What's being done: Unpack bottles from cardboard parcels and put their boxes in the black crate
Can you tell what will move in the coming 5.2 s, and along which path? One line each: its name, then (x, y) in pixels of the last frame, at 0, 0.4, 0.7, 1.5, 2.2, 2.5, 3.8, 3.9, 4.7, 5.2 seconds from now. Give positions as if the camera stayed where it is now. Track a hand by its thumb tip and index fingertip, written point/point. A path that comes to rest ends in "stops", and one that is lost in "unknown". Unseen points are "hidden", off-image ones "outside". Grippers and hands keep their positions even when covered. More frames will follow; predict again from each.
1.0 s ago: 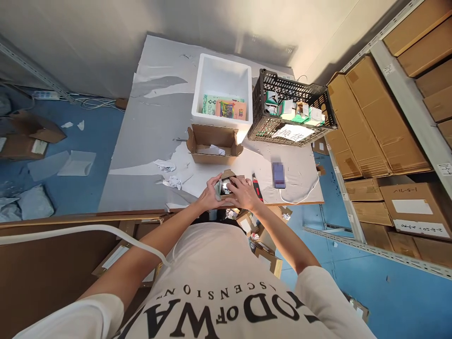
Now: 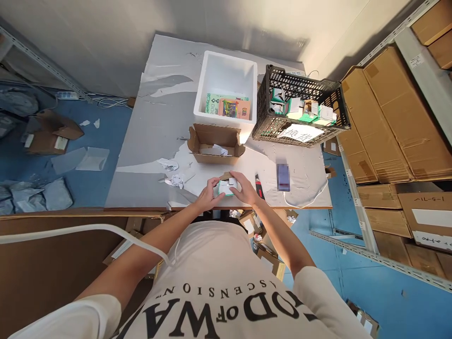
green and white bottle box: (227, 188) (230, 188) (232, 186) (373, 55) (333, 46) (333, 46) hidden hidden hidden hidden
brown cardboard parcel with loose flaps: (215, 145) (215, 145) (215, 145) (215, 145) (215, 145) (215, 145) (223, 177) (223, 177) (226, 170) (230, 166)
right hand: (230, 188)/(230, 174) (229, 202)/(229, 192) (231, 195)/(231, 187) (353, 93)/(364, 91) (332, 105)/(342, 97) (257, 156)/(259, 146) (245, 198)/(245, 190) (243, 199)/(243, 191) (248, 170)/(250, 176) (250, 164)/(252, 170)

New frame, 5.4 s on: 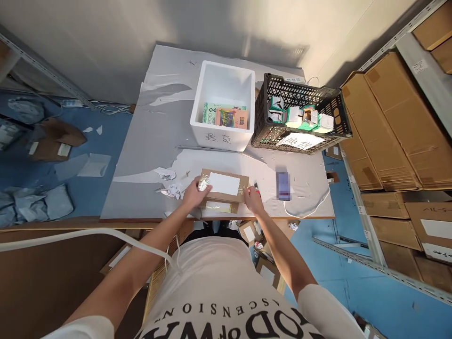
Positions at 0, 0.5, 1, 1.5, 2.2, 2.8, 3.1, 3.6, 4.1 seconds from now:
red and black utility knife: (258, 201) (259, 194) (215, 182) (215, 181) (256, 193) (285, 187) (262, 193) (259, 197) (259, 197)
left hand: (211, 186)/(201, 184) (215, 197)/(216, 194) (210, 201)/(215, 193) (210, 200)/(215, 194) (211, 201)/(216, 194) (213, 203)/(218, 195) (211, 205)/(218, 195) (202, 207)/(206, 192) (190, 181)/(180, 173)
right hand: (245, 187)/(246, 193) (260, 200)/(261, 191) (223, 189)/(207, 182) (223, 188)/(207, 182) (268, 196)/(248, 191) (289, 202)/(288, 186) (259, 205)/(261, 195) (236, 199)/(253, 184) (233, 199)/(252, 185)

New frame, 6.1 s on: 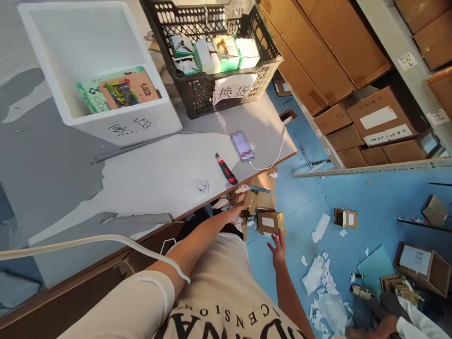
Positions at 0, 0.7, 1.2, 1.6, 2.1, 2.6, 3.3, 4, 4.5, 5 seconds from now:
taped cardboard parcel with white labels: hidden (132, 289) (132, 289) (132, 289) (132, 289) (133, 289) (137, 290) (148, 290) (118, 329) outside
left hand: (247, 201)/(245, 208) (83, 257)/(98, 232) outside outside outside (130, 305)/(124, 314) (136, 313)/(134, 319) (144, 326)/(140, 329) outside outside
right hand: (278, 236)/(279, 229) (160, 187)/(156, 171) outside outside (77, 334)/(76, 319) (123, 289)/(123, 279) (129, 296)/(127, 288) (119, 306)/(115, 301) outside outside

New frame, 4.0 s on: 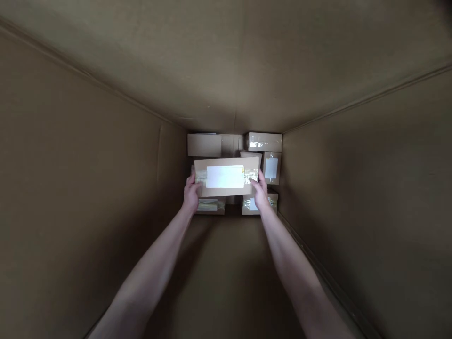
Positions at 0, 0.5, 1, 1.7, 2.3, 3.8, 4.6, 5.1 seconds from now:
taped cardboard parcel with white labels: (226, 177) (237, 194) hidden hidden hidden outside outside outside
left hand: (198, 183)/(197, 171) (161, 229)/(183, 189) unknown
right hand: (252, 180)/(256, 167) (321, 237)/(304, 194) unknown

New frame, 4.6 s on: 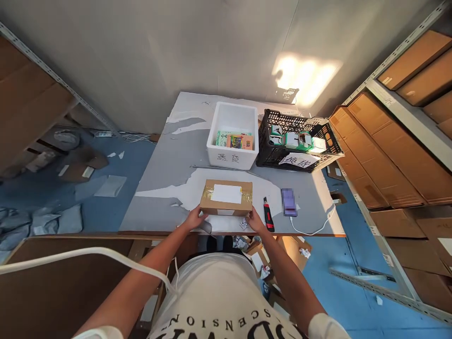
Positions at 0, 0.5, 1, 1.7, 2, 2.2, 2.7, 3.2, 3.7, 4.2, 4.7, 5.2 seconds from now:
red and black utility knife: (268, 215) (268, 215) (268, 215) (268, 215) (268, 215) (268, 215) (268, 215) (268, 215) (268, 215) (268, 215) (268, 215) (265, 204)
left hand: (210, 216)/(208, 206) (208, 196)/(208, 197) (203, 200)/(205, 200) (208, 210)/(208, 209) (212, 202)/(209, 195) (213, 201)/(209, 197) (204, 204)/(204, 197) (211, 208)/(211, 205) (207, 195)/(207, 202) (205, 211)/(205, 206) (205, 200)/(206, 203) (214, 201)/(206, 195)
right hand: (246, 215)/(245, 203) (249, 200)/(248, 202) unknown

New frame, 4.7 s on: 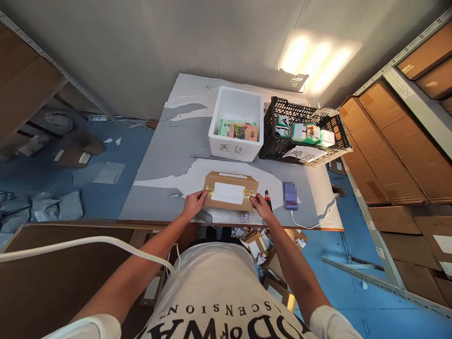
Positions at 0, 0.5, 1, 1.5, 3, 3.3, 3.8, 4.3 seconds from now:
red and black utility knife: (268, 200) (268, 198) (271, 184) (219, 183) (266, 201) (266, 201) (268, 210) (277, 211)
left hand: (207, 193)/(207, 195) (215, 193)/(207, 188) (224, 205)/(229, 197) (223, 203)/(227, 196) (228, 206)/(228, 177) (228, 205)/(228, 178) (228, 205)/(228, 177) (228, 197)/(225, 174)
right hand: (251, 199)/(252, 200) (260, 195)/(258, 198) (268, 194)/(271, 182) (230, 190)/(217, 182) (267, 209)/(267, 198) (268, 209)/(268, 199) (271, 221)/(268, 208) (277, 217)/(275, 213)

